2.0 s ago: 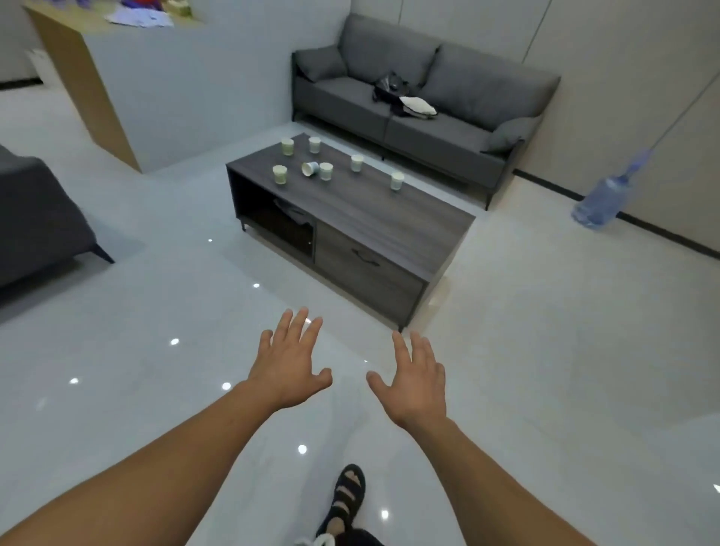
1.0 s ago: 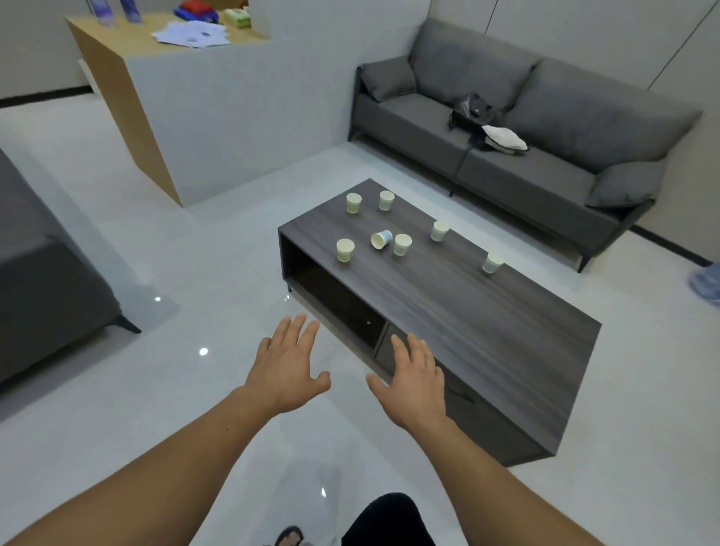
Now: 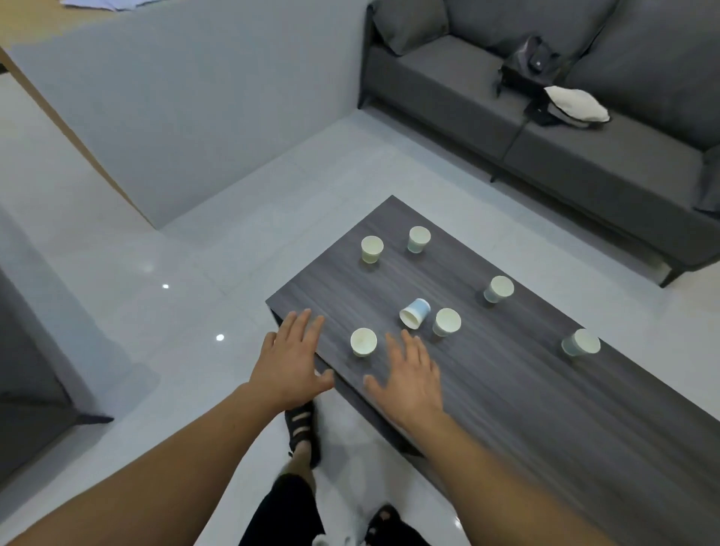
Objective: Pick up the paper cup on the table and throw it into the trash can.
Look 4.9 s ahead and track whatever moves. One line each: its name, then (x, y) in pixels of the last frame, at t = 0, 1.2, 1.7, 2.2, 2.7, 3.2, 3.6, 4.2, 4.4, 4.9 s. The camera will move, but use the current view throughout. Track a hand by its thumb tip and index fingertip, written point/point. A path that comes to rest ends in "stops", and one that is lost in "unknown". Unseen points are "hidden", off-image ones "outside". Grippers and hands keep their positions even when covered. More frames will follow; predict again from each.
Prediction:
green and white paper cup: (363, 342) (377, 317) (373, 310) (389, 280) (426, 283) outside outside hidden hidden hidden
blue and white paper cup: (415, 313) (415, 313) (418, 306) (424, 296) (459, 324) outside outside hidden hidden hidden
left hand: (334, 367)/(318, 310) (381, 319)/(382, 297) (379, 315)/(374, 285) (395, 287)/(389, 259) (419, 292)/(438, 257) outside unknown
right hand: (367, 372)/(390, 330) (391, 289)/(391, 294) (398, 304)/(417, 297) (417, 302)/(429, 287) (447, 326)/(483, 312) outside unknown

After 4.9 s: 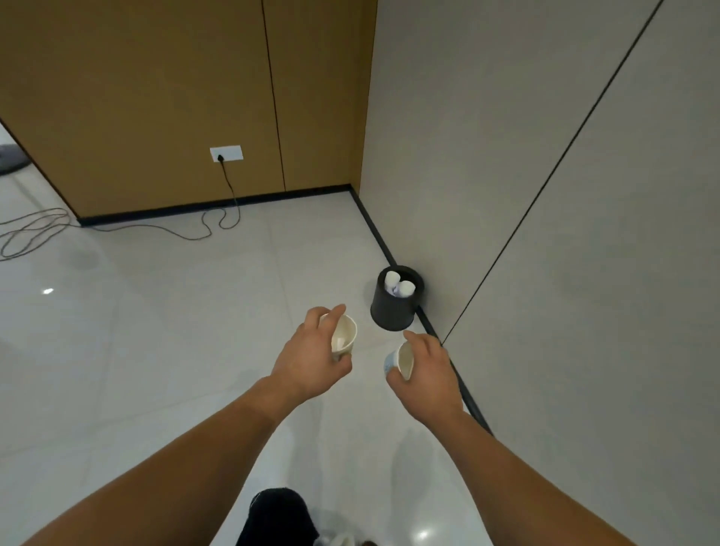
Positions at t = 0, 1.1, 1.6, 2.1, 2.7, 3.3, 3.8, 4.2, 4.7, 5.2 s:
green and white paper cup: (343, 335) (410, 189) (406, 238) (399, 274) (396, 252) hidden hidden hidden hidden hidden
blue and white paper cup: (401, 360) (429, 211) (419, 248) (405, 283) (405, 263) hidden hidden hidden hidden hidden
left hand: (351, 352)/(340, 300) (411, 198)/(410, 178) (407, 244)/(407, 230) (398, 280)/(402, 268) (398, 260)/(394, 241) (367, 198)/(349, 185) (300, 235)/(261, 234) (249, 416)/(184, 468) outside unknown
right hand: (393, 366)/(407, 331) (426, 214)/(436, 205) (415, 250)/(424, 243) (401, 285)/(411, 278) (398, 267)/(411, 256) (375, 203)/(377, 188) (314, 230)/(293, 210) (252, 374)/(201, 358) outside unknown

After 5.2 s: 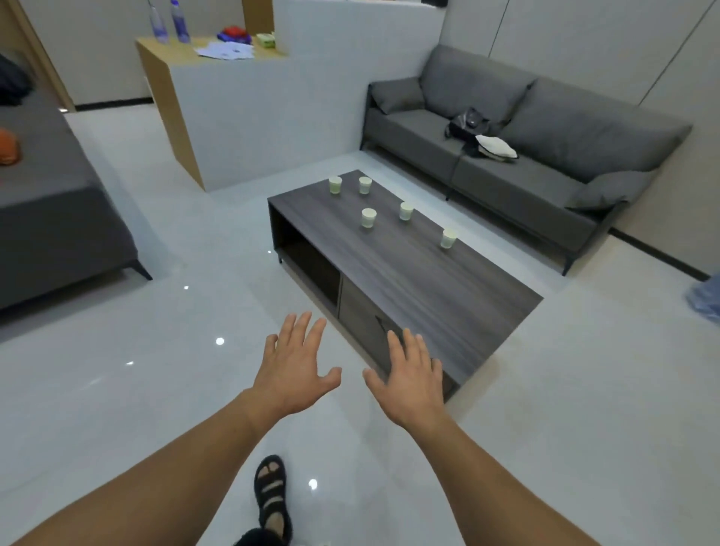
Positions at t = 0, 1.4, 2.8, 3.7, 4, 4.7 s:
pale patterned paper cup: (368, 217) (368, 217) (385, 212) (411, 218) (405, 204) (416, 203)
pale blue paper cup: (449, 238) (449, 238) (449, 238) (427, 243) (414, 224) (402, 229)
left hand: (339, 362)/(320, 312) (353, 172)/(351, 151) (382, 208)/(388, 202) (411, 218)/(415, 209) (403, 203)/(412, 195) (405, 197)/(430, 192)
right hand: (368, 364)/(394, 328) (371, 182)/(388, 176) (385, 196)/(391, 208) (422, 239)/(435, 239) (408, 221)/(423, 217) (396, 220)/(419, 224)

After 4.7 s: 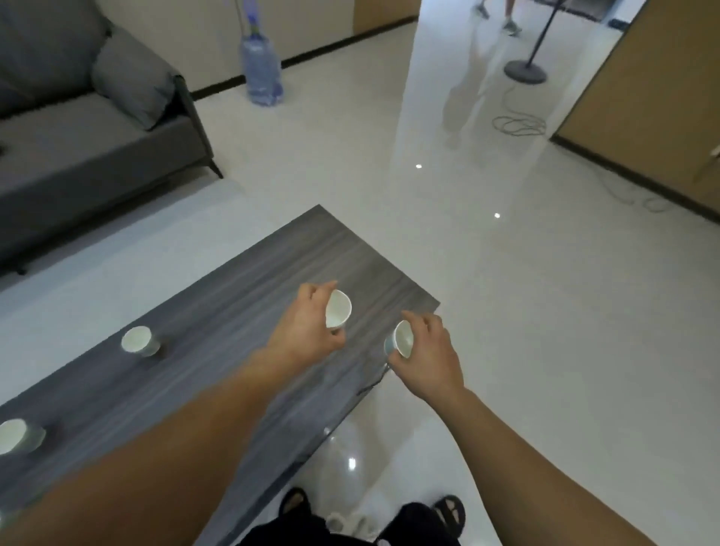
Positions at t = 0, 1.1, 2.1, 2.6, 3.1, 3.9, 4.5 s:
pale patterned paper cup: (338, 311) outside outside outside outside outside outside
pale blue paper cup: (401, 341) outside outside outside outside outside outside
left hand: (344, 328)/(334, 281) outside outside outside outside outside outside
right hand: (391, 350)/(402, 312) outside outside outside outside outside outside

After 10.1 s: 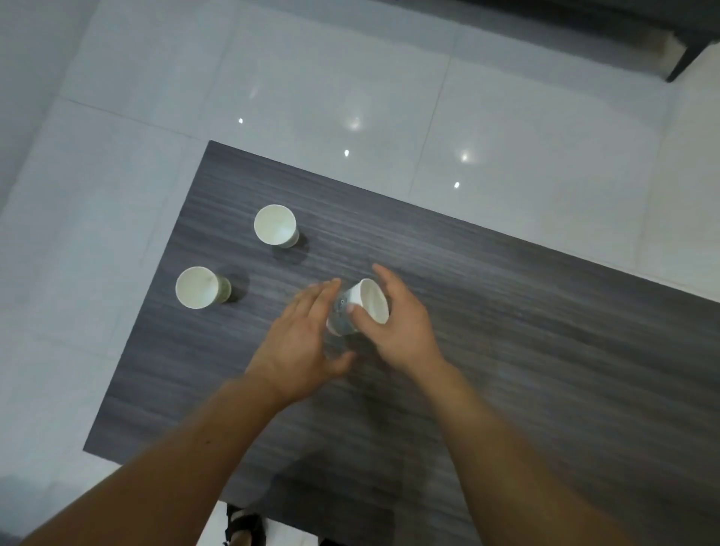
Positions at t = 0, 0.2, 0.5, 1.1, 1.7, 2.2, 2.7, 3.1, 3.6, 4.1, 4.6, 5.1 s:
gray patterned paper cup: (359, 307) (301, 317) (210, 303) (140, 308) outside outside hidden hidden hidden hidden hidden hidden
pale blue paper cup: (277, 226) (277, 226) (277, 226) (251, 287) outside outside hidden hidden hidden hidden hidden hidden
left hand: (354, 353)/(337, 277) (301, 347)/(296, 286) (218, 332)/(194, 262) (148, 332)/(119, 269) outside unknown
right hand: (347, 305)/(372, 263) (278, 311)/(304, 273) (255, 262)/(274, 207) (239, 296)/(251, 255) outside unknown

